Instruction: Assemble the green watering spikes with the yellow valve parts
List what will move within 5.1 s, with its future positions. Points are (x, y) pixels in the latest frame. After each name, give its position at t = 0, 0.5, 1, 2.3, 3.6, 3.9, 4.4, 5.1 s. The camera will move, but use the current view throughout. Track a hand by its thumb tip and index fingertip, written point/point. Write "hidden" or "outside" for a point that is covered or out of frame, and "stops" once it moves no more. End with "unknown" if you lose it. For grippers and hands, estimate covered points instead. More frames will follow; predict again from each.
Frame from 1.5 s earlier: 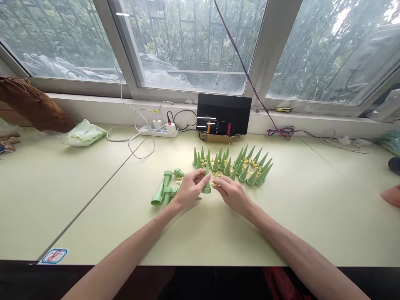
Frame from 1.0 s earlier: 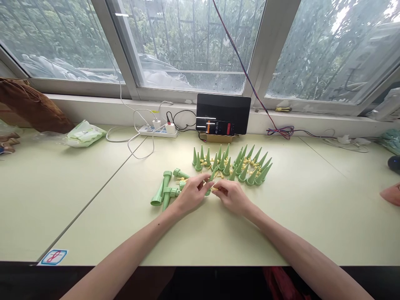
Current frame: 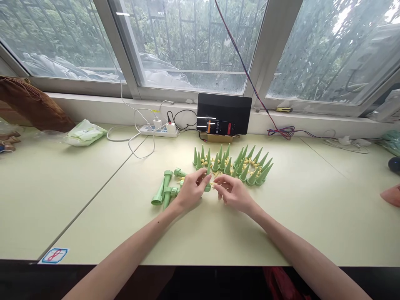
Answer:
right hand: (214, 185)/(214, 186) (215, 188)/(217, 195) (216, 184)/(222, 193) (217, 186)/(215, 191) (218, 185)/(217, 191) stops

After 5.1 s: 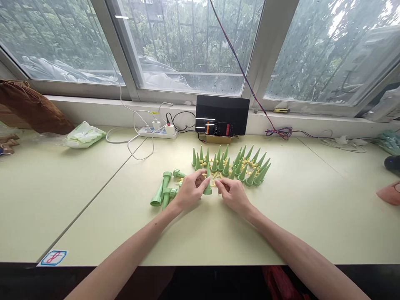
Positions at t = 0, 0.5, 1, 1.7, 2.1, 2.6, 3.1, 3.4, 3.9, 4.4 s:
green watering spike: (208, 182) (208, 193) (208, 194) (210, 200) (210, 200) (210, 201) (207, 197) (206, 197) (206, 193) (207, 193)
yellow valve part: (213, 187) (213, 196) (213, 197) (213, 197) (214, 197) (213, 197) (213, 197) (213, 196) hidden hidden
yellow valve part: hidden hidden hidden hidden hidden hidden (215, 177) (214, 179) (216, 176) (223, 174)
left hand: (211, 178)/(210, 177) (211, 186)/(210, 182) (211, 183)/(211, 184) (211, 189)/(205, 196) (211, 189)/(205, 196) (211, 188)/(204, 196) (211, 182)/(211, 186) (211, 182)/(211, 189) (215, 191)/(209, 196) (215, 195)/(210, 196)
right hand: (215, 181)/(218, 192) (219, 181)/(219, 189) (218, 181)/(216, 186) (215, 177)/(211, 175) (216, 176)/(211, 175) (214, 175)/(210, 175) (216, 185)/(214, 187) (216, 184)/(215, 185) (219, 180)/(217, 183) (226, 174)/(223, 177)

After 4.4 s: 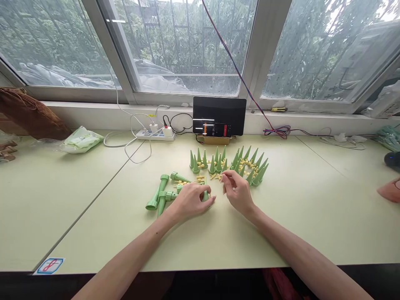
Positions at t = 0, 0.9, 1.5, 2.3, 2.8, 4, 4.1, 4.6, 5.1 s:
green watering spike: (206, 195) (204, 182) stops
yellow valve part: (221, 176) (214, 179) (213, 182) stops
left hand: (214, 197)/(208, 199) (208, 186)/(210, 177) (209, 186)/(211, 177) (212, 187)/(215, 180) stops
right hand: (223, 176)/(221, 179) (219, 180)/(217, 181) (216, 184)/(215, 183) (216, 183)/(216, 189) (215, 184)/(214, 186) (215, 185)/(215, 188) (216, 184)/(217, 190) (215, 186)/(215, 188) (214, 186)/(215, 188)

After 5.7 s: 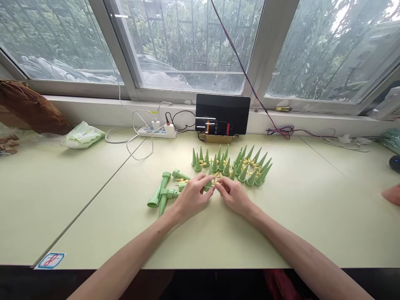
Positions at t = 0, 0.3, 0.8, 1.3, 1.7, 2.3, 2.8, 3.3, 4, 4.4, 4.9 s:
green watering spike: (208, 182) (209, 182) (209, 182) (209, 182) (210, 183) (211, 184) (211, 184) (212, 184) (202, 180) (190, 169) (192, 167)
left hand: (214, 187)/(217, 179) (215, 187)/(218, 181) (215, 187)/(218, 181) (216, 188)/(218, 181) (217, 191)/(218, 182) (215, 192)/(219, 182) (215, 191)/(219, 183) (215, 191)/(219, 182) (209, 181)/(214, 176) (189, 168)/(193, 166) (191, 168)/(195, 169)
right hand: (217, 184)/(217, 190) (217, 185)/(218, 191) (218, 183)/(219, 191) (218, 184)/(220, 191) (219, 182)/(224, 192) (218, 181)/(225, 194) (218, 180)/(227, 192) (217, 179)/(227, 192) (219, 176)/(224, 192) (215, 182)/(220, 195) (215, 183)/(219, 197)

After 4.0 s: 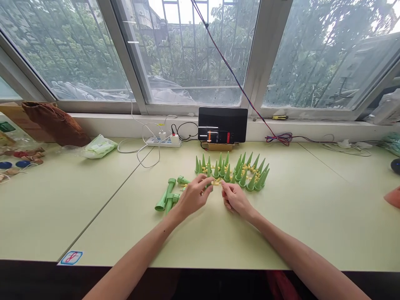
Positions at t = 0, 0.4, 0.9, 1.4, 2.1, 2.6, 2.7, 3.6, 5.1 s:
green watering spike: (204, 184) (194, 175) stops
green watering spike: (183, 181) (183, 181) (183, 181) (183, 181) (189, 182) (190, 180) (192, 177) (220, 189) (211, 180)
left hand: (211, 186)/(216, 181) (193, 174)/(197, 172) (195, 175)/(199, 175) (187, 169)/(189, 166) (185, 181)/(189, 180) (187, 181)/(191, 179) (188, 179)/(191, 177) (218, 197)/(217, 196) (217, 186)/(214, 190)
right hand: (221, 181)/(225, 197) (217, 186)/(222, 200) (217, 187)/(221, 201) (217, 188)/(221, 202) (217, 188)/(221, 203) (217, 188)/(221, 202) (217, 188)/(221, 202) (220, 189)/(226, 198) (221, 188)/(215, 183)

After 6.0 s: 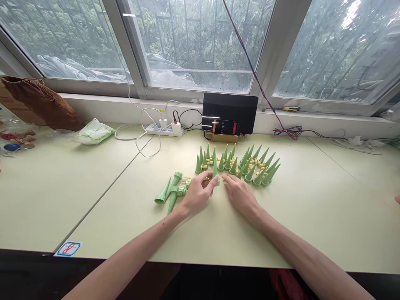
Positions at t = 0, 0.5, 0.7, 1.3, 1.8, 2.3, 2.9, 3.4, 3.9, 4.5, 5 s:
yellow valve part: hidden (224, 183) (224, 183) (224, 184) (225, 184) (225, 188) (226, 188) (224, 191) (226, 189) (226, 181) (222, 181)
right hand: (228, 184)/(221, 179) (230, 185)/(222, 183) (229, 185)/(222, 184) (226, 185)/(223, 184) (226, 186)/(223, 184) (227, 189)/(224, 186) (227, 188)/(225, 187) (231, 192)/(225, 188) (233, 194)/(226, 192) (229, 182)/(224, 183) (227, 183)/(222, 183)

